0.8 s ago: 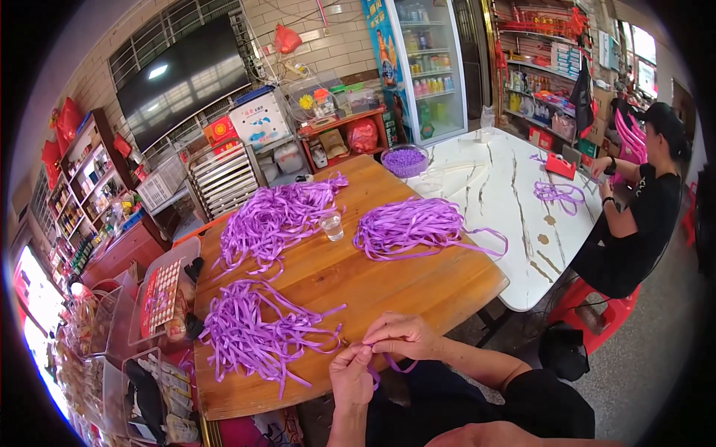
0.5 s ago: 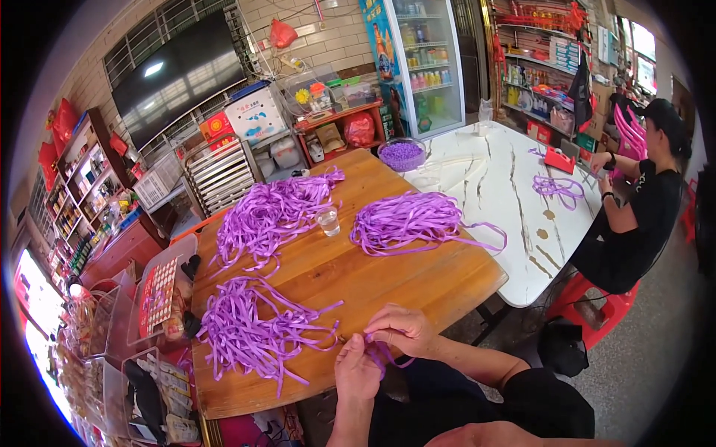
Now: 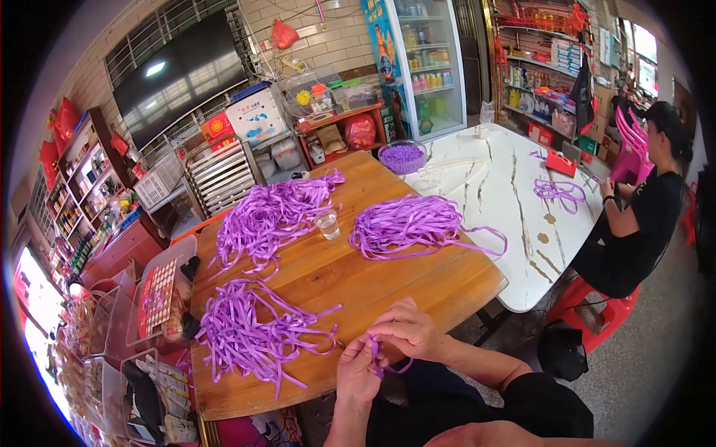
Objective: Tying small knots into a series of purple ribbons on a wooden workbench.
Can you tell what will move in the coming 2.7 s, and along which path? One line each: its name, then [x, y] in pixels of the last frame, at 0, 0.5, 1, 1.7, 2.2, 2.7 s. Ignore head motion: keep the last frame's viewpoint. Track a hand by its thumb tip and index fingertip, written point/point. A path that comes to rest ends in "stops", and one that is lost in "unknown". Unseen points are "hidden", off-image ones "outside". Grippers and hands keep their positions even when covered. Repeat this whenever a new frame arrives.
left hand: [369, 342]/[373, 335] [335, 332]/[338, 328] [344, 339]/[345, 330] [371, 351]/[365, 343] [376, 353]/[366, 344] [382, 355]/[372, 350]
right hand: [380, 337]/[375, 331] [417, 302]/[409, 300] [414, 298]/[403, 288] [384, 342]/[379, 330] [386, 347]/[377, 339] [390, 352]/[385, 342]

